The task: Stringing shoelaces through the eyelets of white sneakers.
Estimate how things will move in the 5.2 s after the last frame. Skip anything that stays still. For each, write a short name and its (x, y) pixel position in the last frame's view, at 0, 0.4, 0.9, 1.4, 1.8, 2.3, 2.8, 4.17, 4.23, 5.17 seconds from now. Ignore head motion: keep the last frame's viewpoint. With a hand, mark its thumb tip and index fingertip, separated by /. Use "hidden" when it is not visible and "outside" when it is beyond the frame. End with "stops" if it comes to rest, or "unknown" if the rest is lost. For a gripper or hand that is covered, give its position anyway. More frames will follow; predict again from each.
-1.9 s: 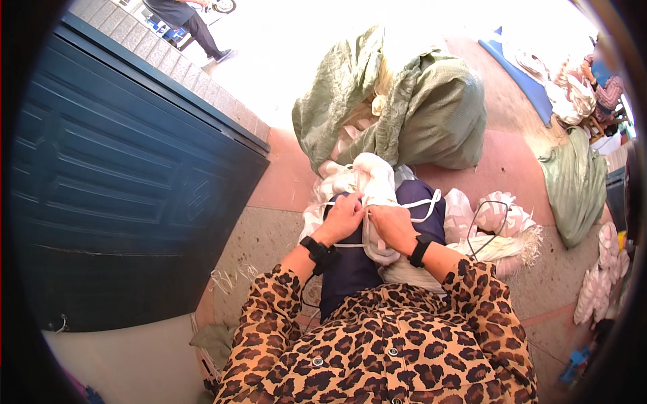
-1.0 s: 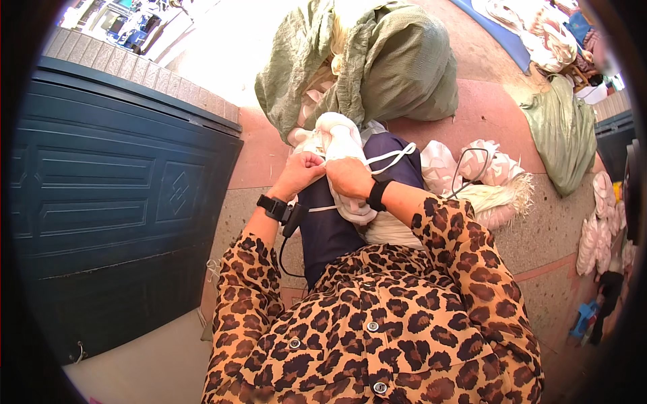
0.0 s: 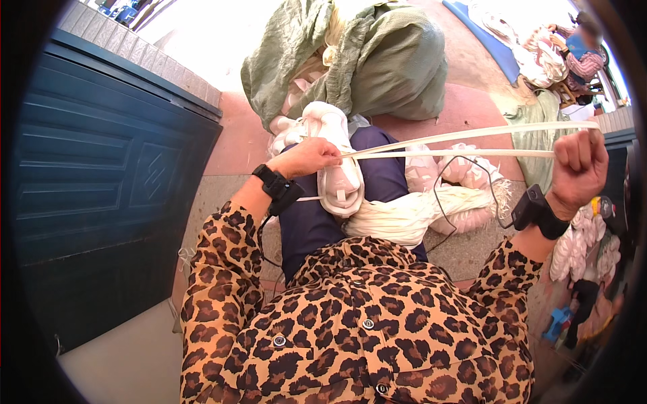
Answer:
white flat shoelace: (394, 150) (312, 155) (338, 156) (338, 158) (339, 157) (342, 156) (351, 153) (333, 160) stops
left hand: (339, 161)/(338, 160) (138, 88)/(141, 99) (316, 156)/(318, 158) (328, 166)/(324, 165) (331, 165)/(329, 164) (337, 167)/(331, 165) (334, 160)/(334, 157) (316, 161)/(316, 138) (318, 161)/(318, 138) (178, 172)/(182, 176)
right hand: (595, 133)/(593, 151) (381, 144)/(378, 135) (364, 172)/(374, 178) (366, 169)/(371, 172) (350, 162)/(350, 154) (346, 160)/(343, 150) (357, 137)/(353, 133) (343, 159)/(339, 155) (342, 157)/(338, 152) (512, 106)/(503, 103)

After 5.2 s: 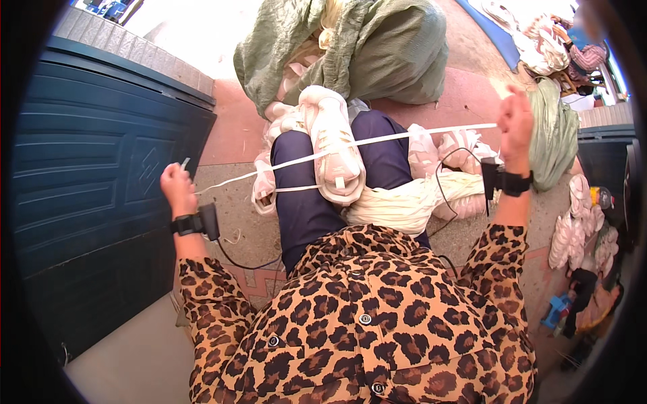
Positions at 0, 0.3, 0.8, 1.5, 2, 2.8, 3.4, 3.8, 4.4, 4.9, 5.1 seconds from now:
white flat shoelace: (335, 149) (337, 150) (334, 150) (335, 150) (337, 151) (356, 142) (348, 127) (383, 144) (328, 160) (324, 152) (323, 152)
left hand: (173, 165)/(177, 168) (309, 166)/(313, 162) (305, 163)/(304, 162) (314, 155)/(313, 157) (321, 166)/(316, 161) (356, 130)/(356, 111) (354, 114)/(349, 101) (327, 126)/(327, 110) (317, 156)/(320, 152) (317, 155)/(314, 159) (311, 151)/(309, 155)
right hand: (517, 94)/(508, 90) (375, 157)/(373, 158) (360, 152)/(362, 153) (356, 155)/(367, 157) (362, 153)/(366, 150) (361, 155)/(368, 153) (355, 150)/(354, 149) (564, 76)/(555, 62) (336, 165)/(339, 165) (328, 163)/(332, 162) (327, 165)/(331, 164)

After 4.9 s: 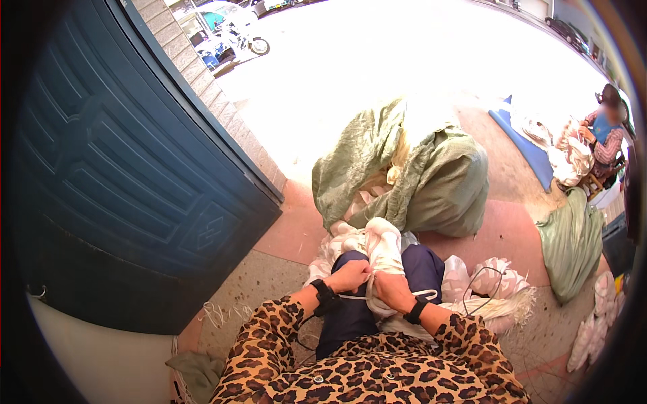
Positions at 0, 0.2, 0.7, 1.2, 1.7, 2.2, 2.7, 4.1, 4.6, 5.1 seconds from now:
white flat shoelace: (376, 272) (375, 271) (372, 270) (417, 260) (425, 250) (426, 260) (391, 269) stops
left hand: (370, 273)/(367, 275) (366, 269)/(364, 272) (362, 262)/(364, 264) (399, 287)/(404, 284) (409, 287)/(408, 280) (420, 277)/(415, 279) (308, 225)/(310, 219) (369, 283)/(367, 283) (368, 286)/(371, 277) (378, 289)/(376, 286)
right hand: (377, 281)/(380, 280) (376, 282)/(379, 281) (395, 276)/(397, 279) (462, 223)/(464, 243) (485, 197)/(474, 205) (477, 220)/(475, 236) (425, 283)/(423, 283) (408, 284)/(408, 284) stops

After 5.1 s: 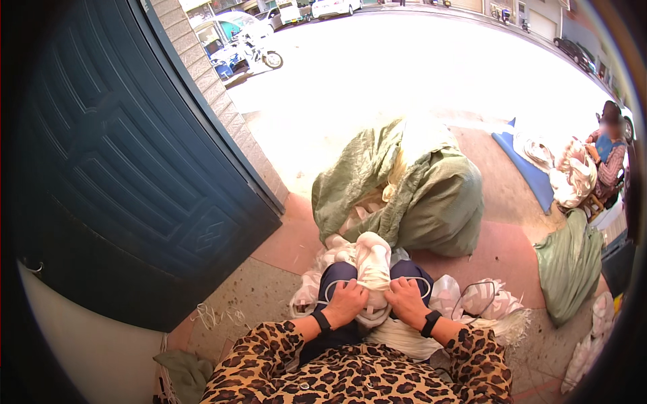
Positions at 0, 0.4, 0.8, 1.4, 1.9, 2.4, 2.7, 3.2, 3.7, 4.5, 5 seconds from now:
white sneaker upper: (373, 279) (370, 279) (362, 273) (362, 273) (362, 273) (362, 273) (362, 273) (362, 273) (362, 273) (371, 279) (314, 219)
white flat shoelace: (375, 286) (376, 274) (363, 280) (363, 280) (363, 280) (363, 280) (363, 280) (363, 280) (363, 280) (363, 280) (313, 208)
white sneaker upper: (305, 295) (305, 295) (311, 290) (311, 289) (301, 292) (269, 282) (273, 286) (289, 274) (302, 263) (299, 290) (258, 247)
bundle of white sneaker uppers: (337, 252) (337, 252) (337, 252) (337, 252) (337, 252) (337, 252) (337, 252) (337, 252) (337, 252) (337, 252) (336, 232)
left hand: (363, 299)/(361, 297) (377, 279)/(374, 275) (316, 281)/(304, 268) (314, 318)/(314, 304) (280, 277)/(277, 279) (233, 255)/(241, 261) (255, 278)/(259, 285) (244, 290)/(248, 290) (298, 296)/(298, 294) (317, 276)/(302, 277) (249, 153)/(239, 166)
right hand: (392, 299)/(390, 298) (382, 276)/(381, 271) (406, 283)/(409, 270) (409, 284)/(411, 277) (407, 275)/(408, 267) (319, 296)/(316, 285) (299, 260)/(299, 254) (304, 249)/(306, 256) (314, 235)/(312, 244) (384, 313)/(381, 322) (330, 258)/(342, 228)

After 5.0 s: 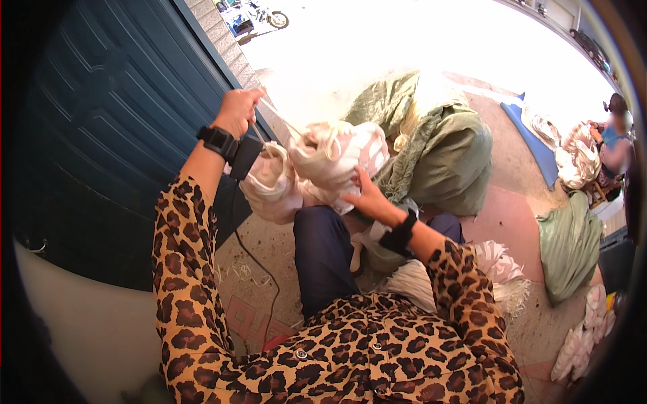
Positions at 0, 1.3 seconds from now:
white sneaker upper: (332, 154) (293, 53)
white flat shoelace: (331, 142) (258, 61)
bundle of white sneaker uppers: (346, 177) (313, 150)
left hand: (266, 88)/(254, 100) outside
right hand: (344, 197)/(356, 168) (331, 219)/(326, 222)

